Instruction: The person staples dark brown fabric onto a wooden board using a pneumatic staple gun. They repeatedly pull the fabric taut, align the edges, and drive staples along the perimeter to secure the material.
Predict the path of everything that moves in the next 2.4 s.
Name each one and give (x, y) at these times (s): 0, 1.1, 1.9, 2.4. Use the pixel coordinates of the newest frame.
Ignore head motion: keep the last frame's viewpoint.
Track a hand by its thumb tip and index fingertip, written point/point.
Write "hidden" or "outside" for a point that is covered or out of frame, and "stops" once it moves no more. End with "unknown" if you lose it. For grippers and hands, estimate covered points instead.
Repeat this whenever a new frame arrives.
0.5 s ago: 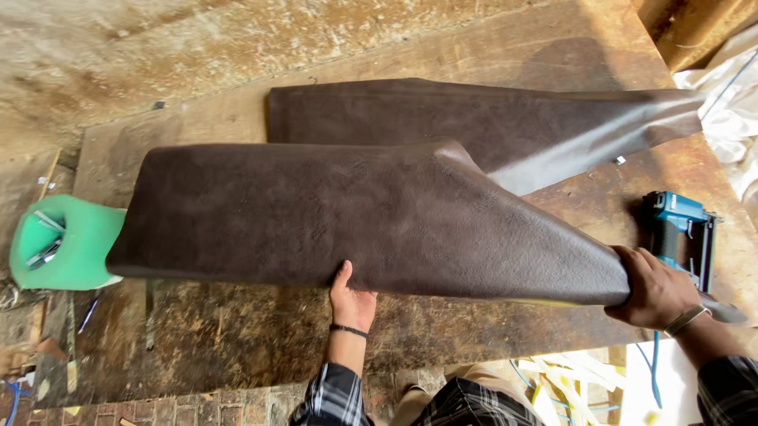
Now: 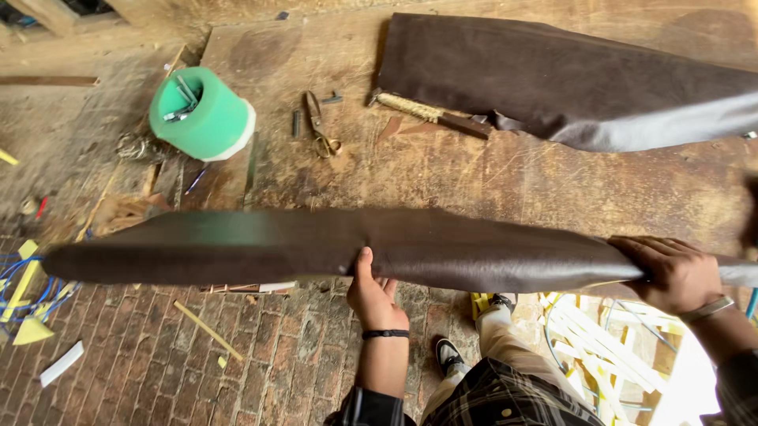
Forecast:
plywood board with dark brown fabric cover: (373, 246) (392, 240) (395, 209) (426, 203)
left hand: (367, 252)/(370, 249) (424, 262)/(396, 238) (573, 213)/(570, 190) (584, 214)/(589, 194)
right hand: (615, 271)/(612, 240) (527, 208)/(530, 198) (624, 204)/(634, 190) (619, 201)/(621, 206)

